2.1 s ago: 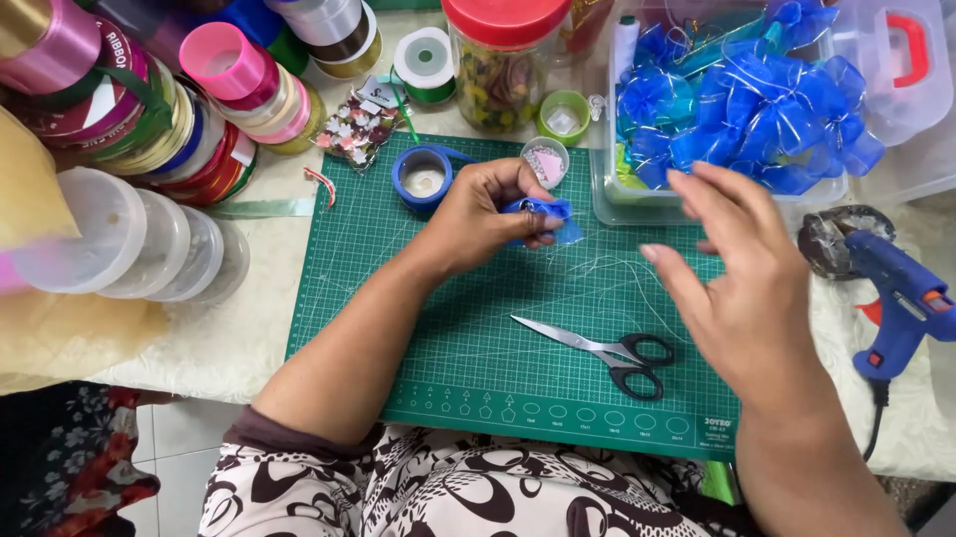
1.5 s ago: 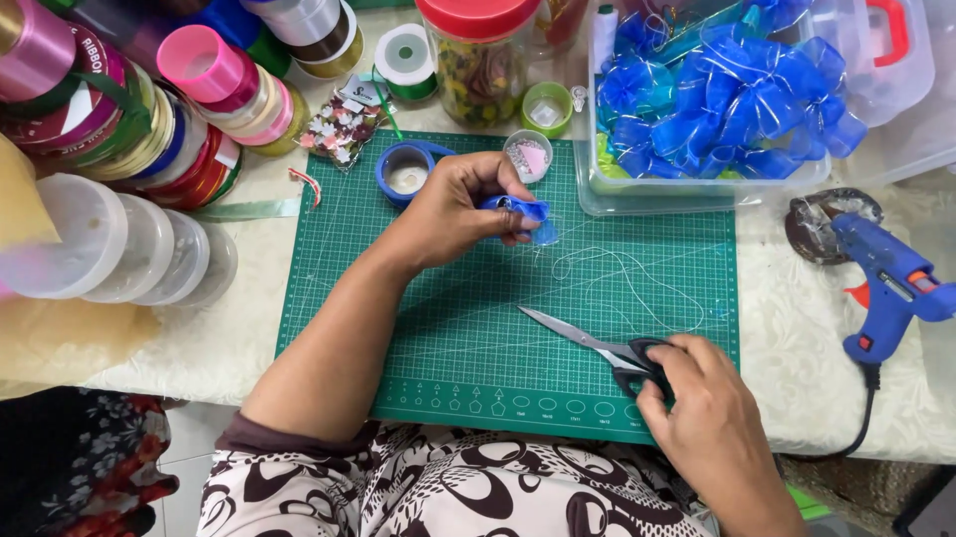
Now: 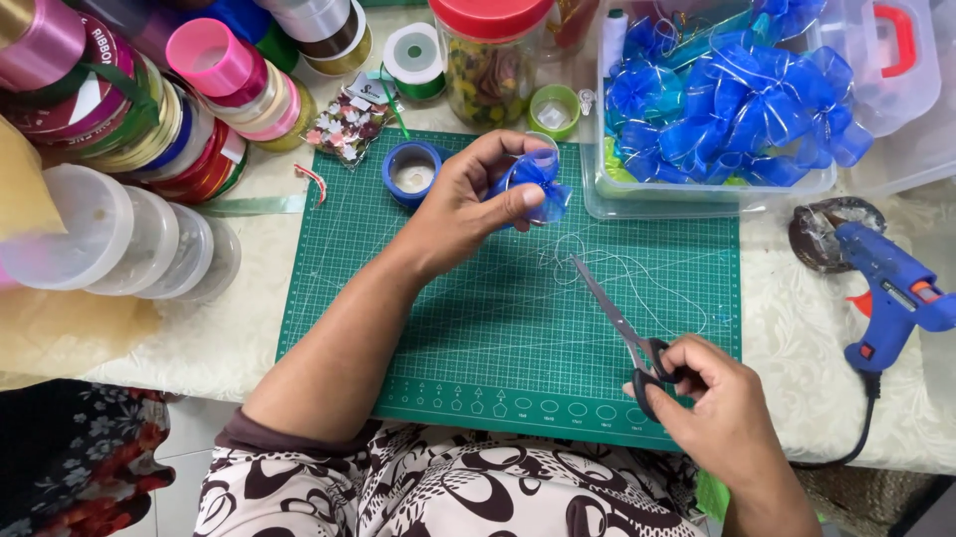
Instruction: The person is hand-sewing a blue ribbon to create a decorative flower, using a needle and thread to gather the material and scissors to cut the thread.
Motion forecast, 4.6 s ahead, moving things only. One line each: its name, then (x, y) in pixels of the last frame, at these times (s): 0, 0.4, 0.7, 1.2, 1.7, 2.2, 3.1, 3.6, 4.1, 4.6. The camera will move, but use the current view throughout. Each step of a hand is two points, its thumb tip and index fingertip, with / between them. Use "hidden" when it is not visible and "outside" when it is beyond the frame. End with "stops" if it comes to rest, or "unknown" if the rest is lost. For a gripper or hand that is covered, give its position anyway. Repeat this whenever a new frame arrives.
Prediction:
black-handled scissors: (630, 337) (572, 361) (548, 346) (559, 363) (559, 363) (559, 363) (559, 363) (559, 363) (559, 363) (579, 375)
blue ribbon flower: (538, 188) (533, 196) (547, 233) (570, 260) (569, 281) (563, 310) (566, 332) (560, 319) (543, 317) (535, 309)
sheer blue ribbon trailing from its roll: (451, 154) (451, 154) (451, 154) (470, 181) (487, 194) (480, 206) (521, 230) (536, 218) (525, 218) (518, 217)
left hand: (541, 192)/(546, 155) (543, 196)/(551, 141) (558, 247)/(550, 167) (588, 299)/(591, 202) (591, 284)/(585, 248) (567, 305)/(543, 265) (559, 321)/(587, 313) (557, 307)/(578, 286) (558, 312)/(565, 281) (550, 303)/(556, 273)
right hand: (630, 388)/(663, 383) (608, 397)/(620, 353) (590, 391)/(600, 344) (601, 269)/(602, 254) (587, 282)/(585, 274) (583, 287)/(590, 266) (579, 268)/(583, 249) (584, 298)/(588, 303) (590, 320)/(589, 306) (635, 407)/(640, 360)

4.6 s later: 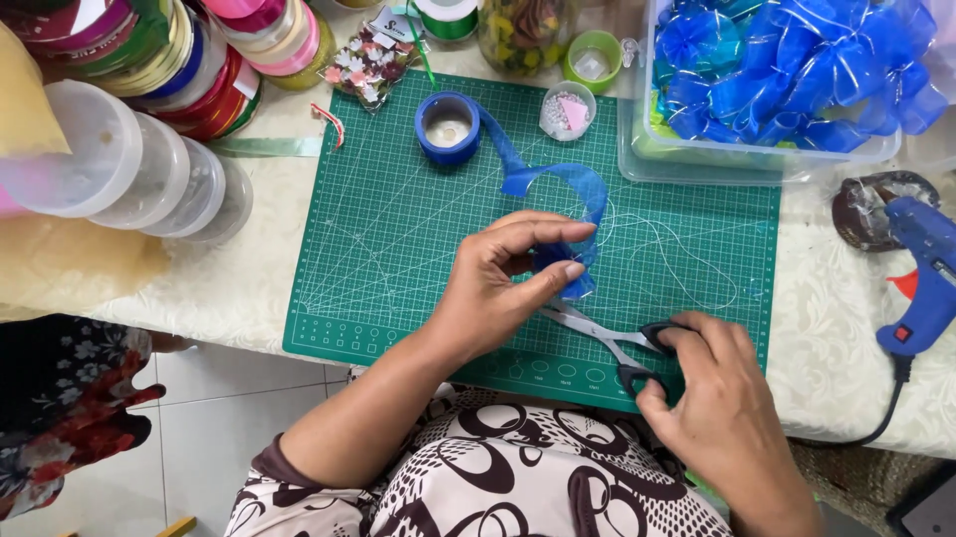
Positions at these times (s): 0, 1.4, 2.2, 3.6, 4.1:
black-handled scissors: (612, 340) (647, 357) (637, 351) (628, 354) (615, 320)
blue ribbon flower: (565, 272) (565, 267) (570, 270) (568, 273) (558, 238)
sheer blue ribbon trailing from its roll: (553, 172) (553, 174) (551, 177) (520, 185) (506, 156)
left hand: (582, 266)/(590, 234) (580, 268)/(582, 227) (593, 277)/(587, 221) (583, 283)/(571, 208) (557, 251)/(548, 213)
right hand: (654, 379)/(663, 333) (660, 407)/(652, 400) (642, 392)/(635, 388) (621, 383)/(637, 396) (646, 358)/(652, 311)

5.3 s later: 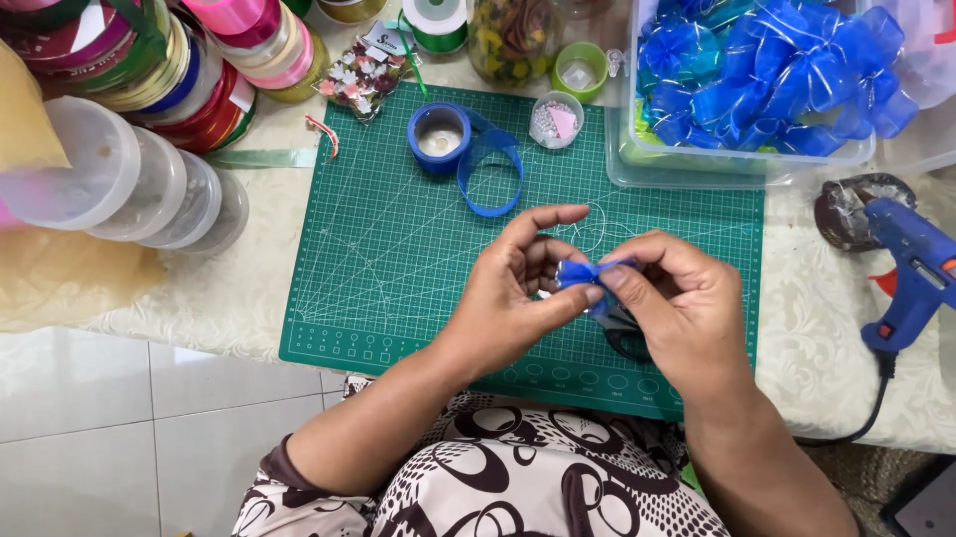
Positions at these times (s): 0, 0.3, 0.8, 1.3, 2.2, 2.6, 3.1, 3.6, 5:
blue ribbon flower: (589, 282) (600, 284) (595, 279) (598, 277) (605, 282) (603, 259) (590, 246) hidden hidden
needle with white thread: (595, 228) (595, 228) (595, 228) (595, 228) (595, 228) (595, 228) (595, 228) (595, 228) (640, 227)
left hand: (598, 295)/(585, 214) (591, 282)/(570, 206) (586, 270)/(564, 200) (592, 273)/(559, 190) (598, 280)/(568, 192) (603, 286)/(565, 190) (571, 265)/(529, 173) (515, 239)/(467, 171) (560, 224)/(554, 229)
right hand: (605, 269)/(605, 269) (617, 275)/(613, 276) (614, 276)/(608, 277) (607, 288)/(609, 291) (618, 281)/(620, 260) (622, 273)/(630, 263) (603, 247)/(603, 241) outside (674, 226)/(673, 229)

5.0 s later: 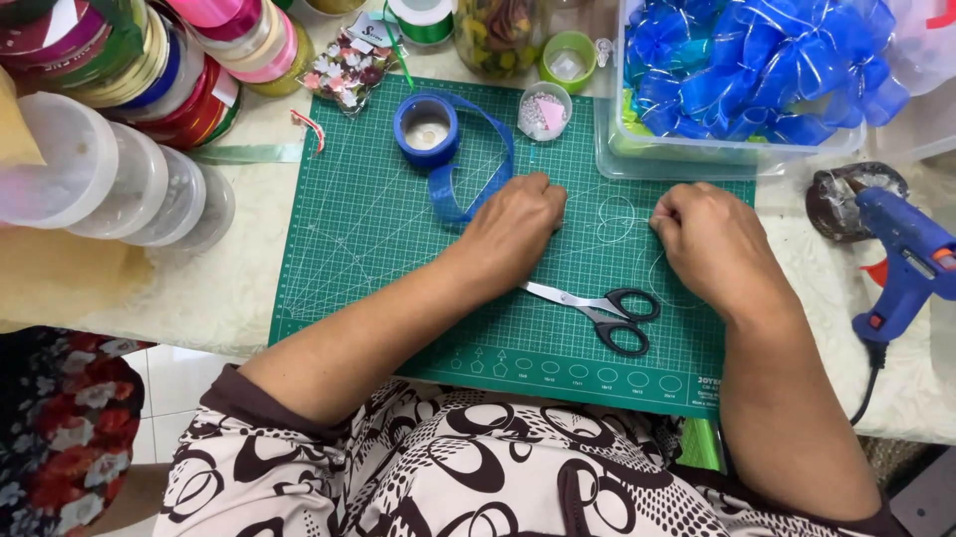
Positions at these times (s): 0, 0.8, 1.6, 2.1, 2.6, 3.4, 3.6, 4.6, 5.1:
needle with white thread: (627, 221) (611, 225) (629, 223) (630, 222) (626, 220) (646, 207) (659, 208) (568, 303) (581, 274)
left hand: (550, 218)/(545, 223) (266, 217)/(234, 175) (477, 310)/(490, 251) (346, 225)/(332, 222) (609, 171)/(617, 150) (623, 206)/(626, 212) (571, 179)/(572, 189) (597, 379)/(589, 377) (568, 257)/(576, 267)
right hand: (665, 219)/(664, 222) (614, 225)/(607, 215) (642, 217)/(640, 216) (643, 216)/(629, 194) (638, 198)/(639, 201) (664, 178)/(653, 184) (726, 169)/(709, 161) (719, 331)/(682, 278) (716, 325)/(718, 326)

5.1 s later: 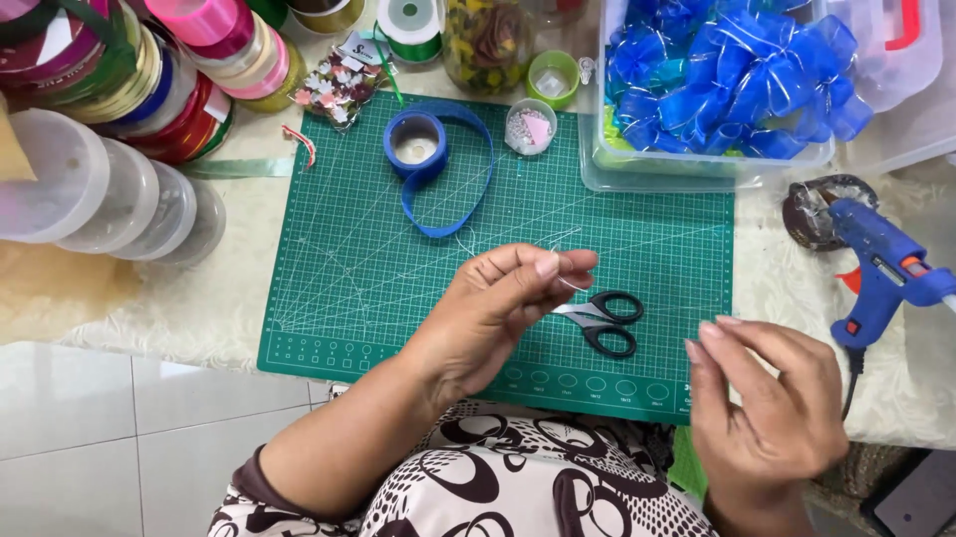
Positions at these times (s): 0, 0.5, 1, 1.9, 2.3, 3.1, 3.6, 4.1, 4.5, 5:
needle with white thread: (565, 277) (582, 292) (578, 290) (572, 304) (565, 311) (577, 310) (586, 315) (585, 299) (587, 285) (581, 295)
left hand: (555, 264)/(562, 273) (569, 277)/(582, 284) (566, 276)/(585, 280) (571, 309)/(573, 312) (559, 306)/(564, 309) (569, 311)/(578, 315) (579, 313)/(589, 317) (576, 298)/(581, 304) (590, 328)/(587, 267) (575, 306)/(583, 293)
right hand: (699, 329)/(701, 329) (585, 316)/(605, 289) (598, 299)/(599, 297) (585, 321)/(584, 318) (579, 309)/(576, 317) (589, 304)/(591, 304) (596, 307)/(608, 305) (597, 292)/(594, 292) (593, 280)/(582, 287) (579, 294)/(568, 304)

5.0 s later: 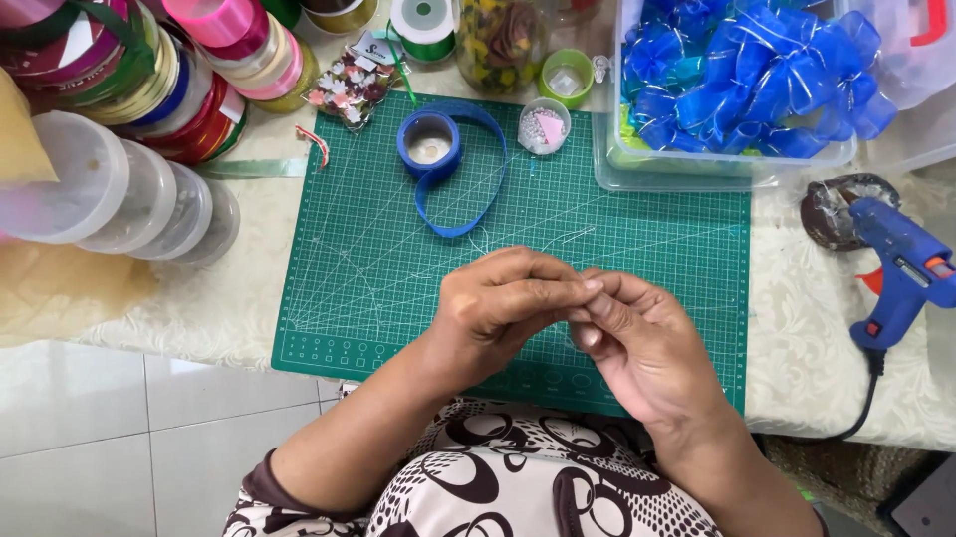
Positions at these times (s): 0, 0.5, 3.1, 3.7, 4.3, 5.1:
sheer blue ribbon trailing from its roll: (463, 191) (463, 191) (463, 191) (499, 198) outside outside
needle with white thread: (592, 295) (651, 249) hidden (720, 164) outside (706, 21)
left hand: (586, 306)/(595, 294) (621, 243)/(635, 241) (414, 261)/(415, 215) (500, 169)/(514, 166) outside outside
right hand: (589, 294)/(578, 304) (667, 244)/(670, 246) unknown

